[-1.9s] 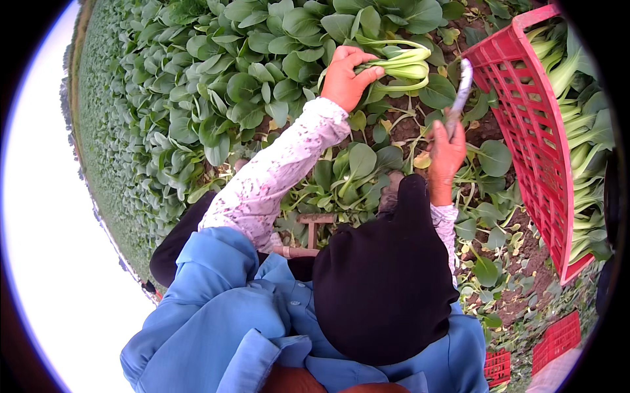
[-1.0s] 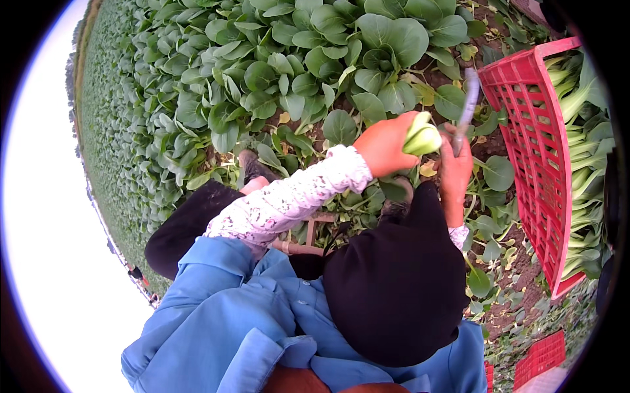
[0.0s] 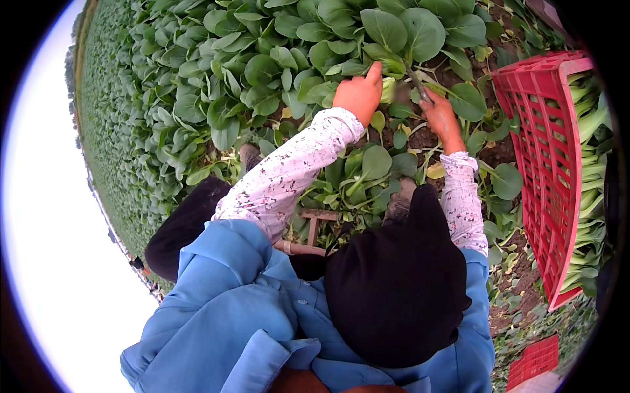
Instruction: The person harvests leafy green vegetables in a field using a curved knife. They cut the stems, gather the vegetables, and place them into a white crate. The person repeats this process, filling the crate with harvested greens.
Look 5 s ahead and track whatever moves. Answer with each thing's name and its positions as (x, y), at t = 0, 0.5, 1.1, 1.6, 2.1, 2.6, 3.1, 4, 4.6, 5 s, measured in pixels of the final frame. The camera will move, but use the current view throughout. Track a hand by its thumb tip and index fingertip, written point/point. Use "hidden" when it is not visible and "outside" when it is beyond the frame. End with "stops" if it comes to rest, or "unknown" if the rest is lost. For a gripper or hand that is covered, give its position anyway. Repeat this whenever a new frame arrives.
curved knife: (420, 88) (411, 87) (410, 91) (415, 112) outside (195, 116) (137, 196) (178, 206) (203, 200) (231, 195)
bunch of bok choy: (379, 92) (376, 92) (372, 96) (369, 99) (247, 185) (215, 234) (205, 246) (211, 316) (234, 295) (237, 288)
left hand: (364, 93)/(373, 78) (363, 96)/(370, 80) (358, 101)/(365, 84) (371, 123)/(367, 94) (249, 222)/(258, 161) (239, 259)/(220, 225) (202, 284)/(177, 253) (202, 323)/(202, 313) (226, 296)/(222, 305) (238, 295)/(234, 300)
right hand: (419, 102)/(422, 89) (411, 100)/(413, 87) (410, 106)/(412, 93) (413, 132)/(416, 119) (351, 78)/(340, 34) (240, 154)/(242, 129) (165, 213)/(161, 190) (189, 214)/(194, 204) (209, 209)/(215, 199) (238, 206)/(245, 196)

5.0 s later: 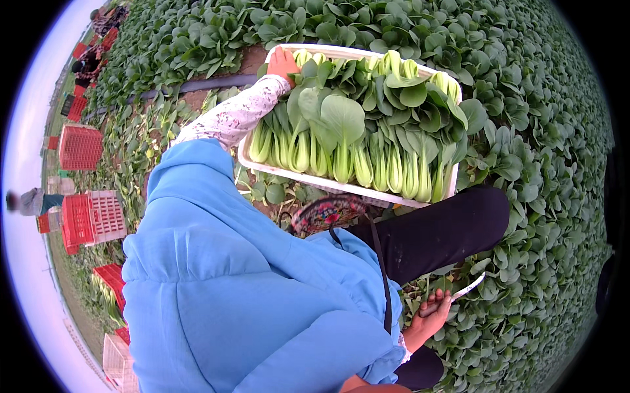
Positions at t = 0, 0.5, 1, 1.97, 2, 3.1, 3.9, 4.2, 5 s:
curved knife: (458, 295) (469, 360) (430, 380) (422, 328) (422, 326) (423, 320) (421, 315) (420, 313) (438, 344)
bunch of bok choy: hidden hidden hidden (456, 315) (456, 315) (446, 309) (443, 306) (444, 307) (438, 329)
left hand: (294, 66)/(286, 50) (293, 48)/(291, 38) (413, 0)/outside (441, 313)/(445, 314) (442, 313)/(446, 312) (440, 302)/(442, 306) (439, 301)/(441, 304) (442, 301)/(444, 305) (438, 332)/(462, 333)
right hand: (450, 297)/(449, 290) (454, 357)/(460, 350) (415, 374)/(416, 374) (413, 329)/(417, 328) (416, 326)/(420, 326) (414, 322)/(420, 322) (416, 321)/(421, 319) (410, 318)/(417, 315) (434, 338)/(435, 335)

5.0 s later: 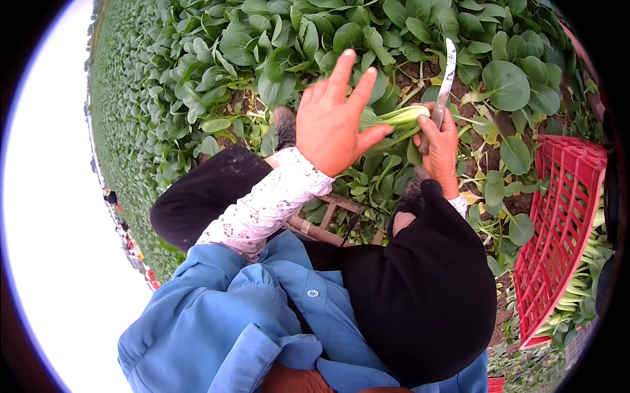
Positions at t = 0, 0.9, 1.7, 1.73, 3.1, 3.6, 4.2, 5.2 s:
curved knife: (444, 93) (406, 88) (428, 98) (426, 97) (385, 78) (382, 75) (392, 84) (368, 75)
bunch of bok choy: (389, 123) (374, 96) (398, 150) (401, 147) (346, 92) (346, 91) (337, 123) (333, 83)
left hand: (385, 130)/(374, 72) (362, 101)/(366, 89) (397, 145)/(412, 120) (397, 142)/(410, 120) (336, 84)/(344, 70) (337, 89)/(342, 74) (339, 144)/(341, 107) (323, 81)/(326, 73)
right hand: (422, 114)/(424, 106) (410, 102)/(412, 89) (419, 127)/(418, 113) (420, 127)/(419, 112) (390, 93)/(393, 79) (385, 86)/(387, 72) (387, 87)/(383, 78) (371, 85)/(371, 78)

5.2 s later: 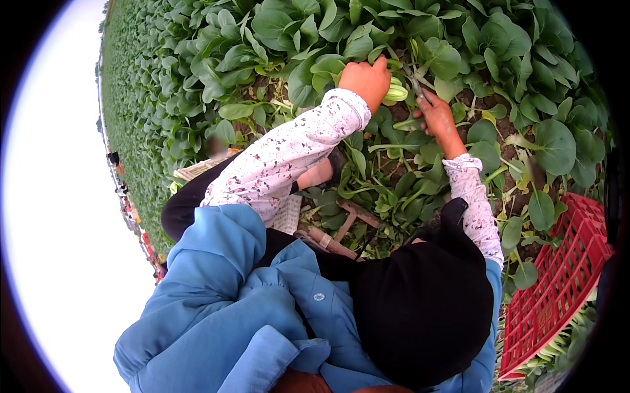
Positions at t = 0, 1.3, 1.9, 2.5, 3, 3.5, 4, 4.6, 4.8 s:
curved knife: (416, 86) (418, 6) (143, 162) (243, 74) (278, 92) (315, 98) (404, 120) (418, 91) (414, 104)
bunch of bok choy: (382, 90) (335, 166) (260, 230) (162, 258) (221, 223) (216, 240) hidden hidden hidden
bunch of bok choy: hidden hidden hidden hidden hidden hidden hidden (349, 48) (363, 40)
left hand: (370, 85)/(374, 76) (336, 192)/(330, 137) (266, 257)/(234, 201) (150, 263)/(151, 244) (211, 230)/(216, 228) (220, 235)/(209, 241) (202, 247)/(199, 243) (357, 113)/(370, 107) (351, 73)/(364, 58)
right hand: (419, 99)/(417, 89) (421, 89)/(420, 59) (217, 221)/(211, 171) (277, 113)/(282, 84) (299, 121)/(304, 101) (330, 124)/(334, 107) (400, 142)/(404, 140) (412, 112)/(422, 103) (413, 126)/(421, 113)

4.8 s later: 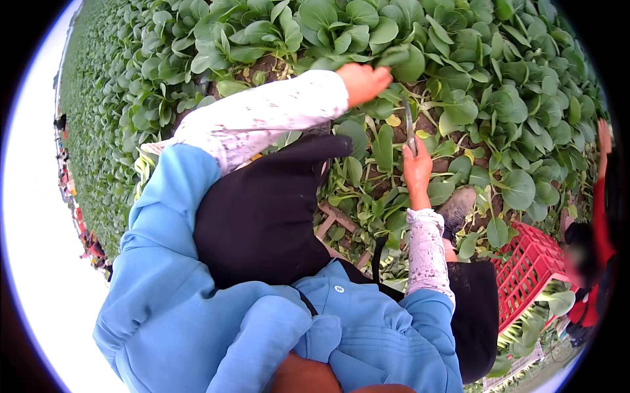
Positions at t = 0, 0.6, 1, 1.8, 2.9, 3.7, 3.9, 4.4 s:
curved knife: (409, 128) (399, 104) (389, 103) (413, 94) (373, 92) (402, 80) (398, 84) (371, 99)
bunch of bok choy: (396, 63) (347, 78) (346, 80) (353, 113) (332, 89) (329, 109) (340, 112) (307, 66)
left hand: (368, 86)/(384, 77) (340, 90)/(353, 80) (338, 90)/(350, 81) (347, 123)/(354, 99) (326, 97)/(337, 78) (343, 134)/(371, 91) (343, 133)/(362, 105) (299, 68)/(308, 55)
right hand: (405, 146)/(413, 136) (398, 115)/(400, 99) (389, 113)/(392, 98) (400, 112)/(404, 103) (371, 103)/(377, 89) (383, 108)/(397, 93) (381, 113)/(394, 97) (369, 119)/(379, 104)

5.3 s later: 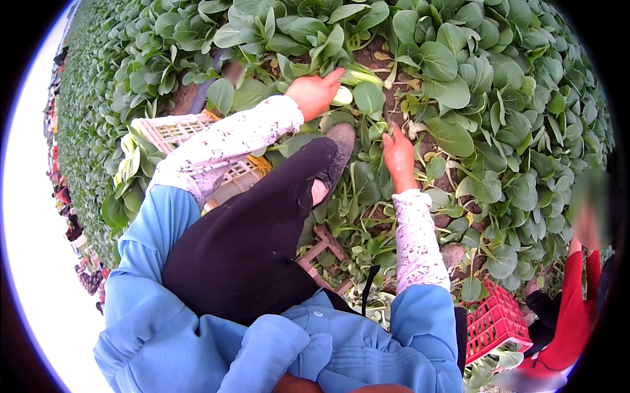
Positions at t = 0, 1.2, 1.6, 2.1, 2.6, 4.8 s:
curved knife: (388, 121) (508, 335) (512, 344) (501, 342) (485, 338) (390, 192)
bunch of bok choy: (335, 86) (389, 326) (347, 326) (338, 322) (374, 314) (136, 199)
left hand: (323, 100)/(332, 85) (365, 371)/(442, 319) (361, 345)/(384, 322) (362, 349)/(402, 302) (395, 342)/(419, 316) (131, 178)/(128, 178)
right hand: (384, 135)/(393, 123) (456, 332)/(487, 319) (469, 337)/(492, 324) (497, 334)/(501, 320) (437, 330)/(466, 315) (370, 206)/(372, 193)

